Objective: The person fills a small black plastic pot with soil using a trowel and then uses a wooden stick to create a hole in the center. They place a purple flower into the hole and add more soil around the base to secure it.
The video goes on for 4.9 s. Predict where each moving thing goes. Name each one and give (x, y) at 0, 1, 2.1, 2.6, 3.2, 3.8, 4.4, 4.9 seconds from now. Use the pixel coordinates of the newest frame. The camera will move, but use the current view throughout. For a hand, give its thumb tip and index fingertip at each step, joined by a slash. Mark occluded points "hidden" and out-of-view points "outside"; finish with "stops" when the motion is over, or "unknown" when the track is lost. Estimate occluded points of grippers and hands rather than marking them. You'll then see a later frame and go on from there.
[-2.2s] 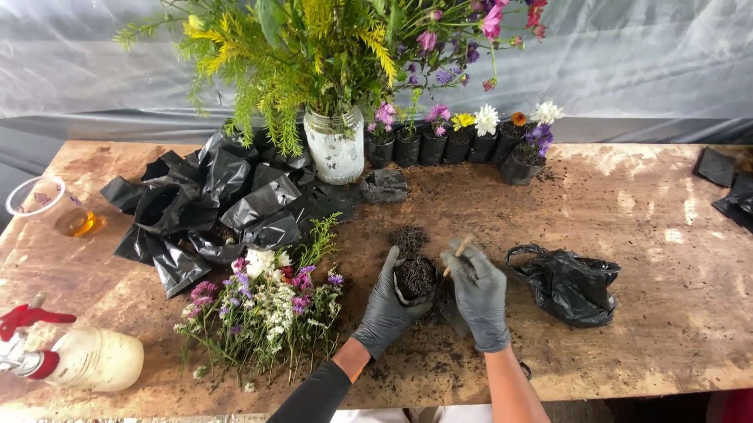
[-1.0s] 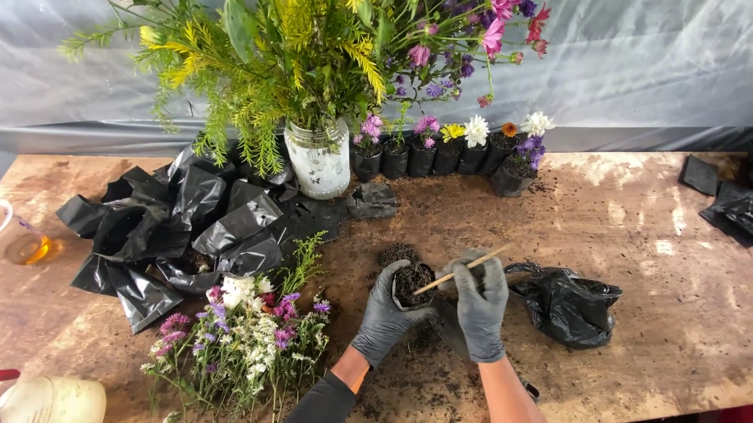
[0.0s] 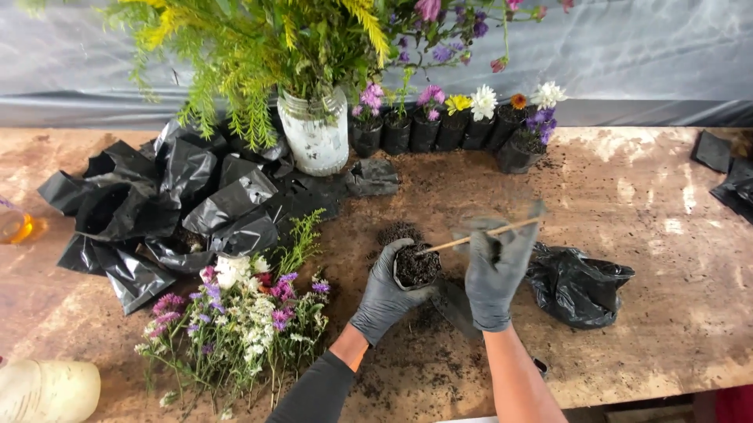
thin wooden stick: (480, 235) (475, 244) (443, 253) (463, 243) (466, 248) (448, 253) (464, 250) (466, 243)
left hand: (442, 292)/(416, 245) (440, 292)/(414, 245) (438, 299)/(413, 243) (439, 291)/(413, 243) (438, 292)/(411, 238) (432, 281)/(403, 226) (435, 294)/(401, 233) (439, 283)/(411, 231)
right hand: (473, 226)/(534, 197) (472, 232)/(485, 210) (429, 252)/(429, 231) (452, 241)/(453, 222) (444, 241)/(449, 227) (434, 252)/(435, 231) (462, 239)/(465, 246) (453, 238)/(458, 222)

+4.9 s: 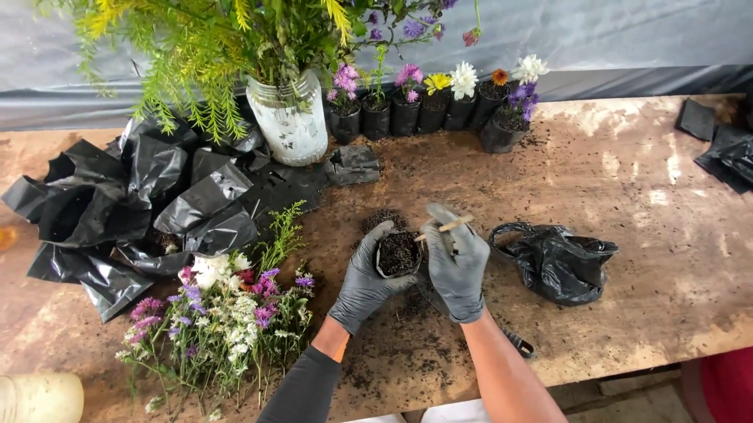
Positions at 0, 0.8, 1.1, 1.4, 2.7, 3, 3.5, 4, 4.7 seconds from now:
thin wooden stick: (444, 228) (436, 238) (445, 239) (451, 237) (446, 227) (460, 234) (445, 233) (437, 239) (458, 241)
left hand: (418, 270)/(389, 218) (414, 291)/(391, 228) (403, 262)/(379, 209) (399, 263)/(375, 209) (415, 285)/(385, 217) (417, 288)/(389, 218) (418, 290)/(388, 219) (417, 291)/(386, 219) (412, 288)/(373, 222)
right hand: (430, 224)/(434, 207) (425, 235)/(424, 216) (441, 229)/(443, 208) (438, 230)/(443, 209) (448, 223)/(443, 202) (463, 227)/(456, 207) (439, 226)/(430, 212) (432, 234)/(422, 220) (457, 229)/(455, 212)

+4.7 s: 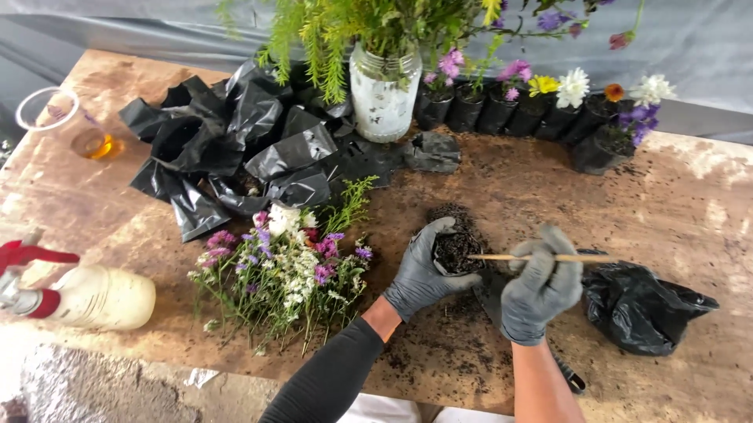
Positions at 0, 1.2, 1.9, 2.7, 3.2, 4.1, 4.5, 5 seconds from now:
thin wooden stick: (541, 257) (517, 253) (476, 241) stops
left hand: (469, 291)/(444, 216) (453, 291)/(456, 226) (456, 294)/(467, 238) (447, 262)/(454, 229) (445, 262)/(447, 228) (246, 275)/(232, 275) (223, 273)/(231, 273) (280, 264)/(276, 248)
right hand: (544, 245)/(545, 227) (512, 243)/(520, 221) (453, 237)/(465, 220) (467, 248)/(463, 242) (469, 249)/(470, 241) stops

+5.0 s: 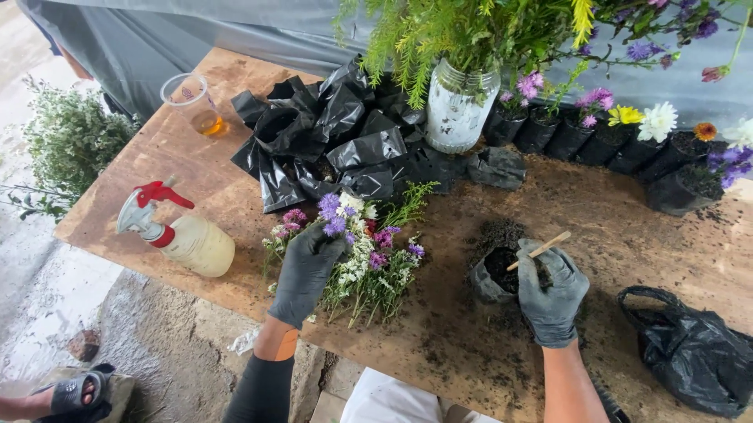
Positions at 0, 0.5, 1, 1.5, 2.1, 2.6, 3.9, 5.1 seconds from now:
thin wooden stick: (539, 250) (540, 249) (542, 247) (590, 265) (583, 259) (572, 251) (581, 260) (599, 261)
purple flower sprig: (334, 217) (432, 227) (481, 229) (490, 233) (480, 229) (480, 228) (480, 228) (510, 257)
left hand: (346, 241)/(344, 226) (458, 237)/(453, 233) (506, 248)/(499, 241) (498, 255)/(493, 247) (484, 251)/(476, 237) (483, 252)/(479, 241) (481, 252)/(478, 239) (509, 267)/(502, 261)
right hand: (523, 252)/(526, 245) (530, 247)/(545, 243) (536, 251)/(545, 244) (582, 271)/(604, 266) (575, 263)/(590, 257) (561, 252)/(580, 246) (578, 257)/(592, 252) (595, 267)/(608, 265)

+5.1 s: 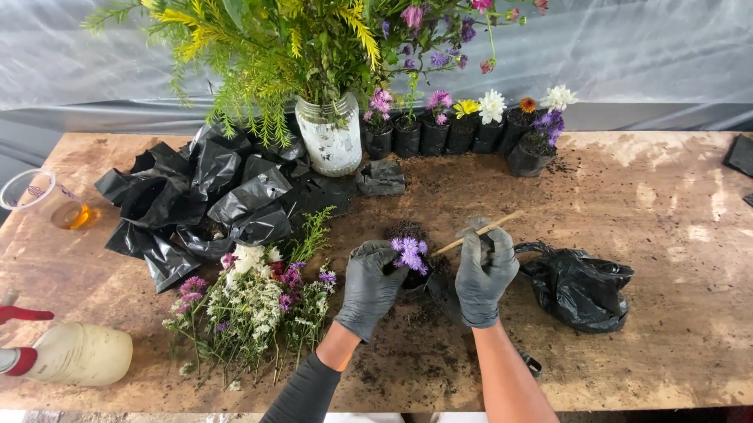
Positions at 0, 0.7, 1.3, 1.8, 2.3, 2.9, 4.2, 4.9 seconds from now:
thin wooden stick: (476, 234) (477, 235) (467, 234) (456, 231) (461, 231) (454, 230) (465, 229) (470, 231)
left hand: (406, 264)/(399, 260) (409, 277)/(404, 250) (396, 266)/(394, 256) (396, 266)/(393, 260) (404, 277)/(396, 269) (404, 266)/(403, 262) (397, 257)/(389, 229) (399, 251)/(402, 241)
right hand: (476, 240)/(484, 234) (477, 237)/(486, 230) (470, 234)/(478, 230) (461, 227)/(464, 219) (472, 229)/(476, 224) (460, 228)/(463, 219) (472, 226)/(475, 218) (487, 227)/(494, 222)

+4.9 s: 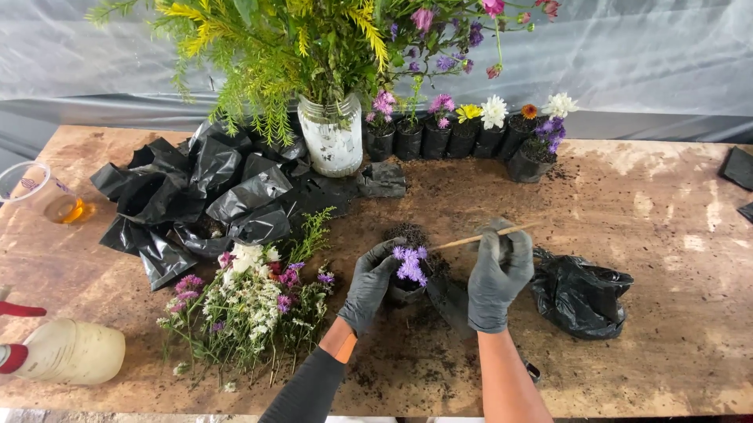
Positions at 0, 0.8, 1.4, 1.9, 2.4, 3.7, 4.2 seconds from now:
thin wooden stick: (482, 236) (482, 275) (460, 275) (460, 275) (460, 275) hidden hidden
purple flower sprig: (411, 263) (393, 261) stops
black garden trowel: (453, 308) (453, 308) (453, 308) (450, 308) (428, 280) (414, 236) (429, 240)
left hand: (399, 254)/(402, 244) (376, 249)/(390, 242) (371, 248)/(386, 242) (369, 255)/(379, 240) (363, 243)/(386, 229) (371, 244)/(384, 241) (386, 249)/(396, 240)
right hand: (488, 232)/(496, 226) (502, 310)/(492, 281) (513, 340)/(513, 321) (501, 347)/(491, 313) (466, 309)/(458, 283) (480, 222)/(484, 229) (500, 230)/(505, 229)

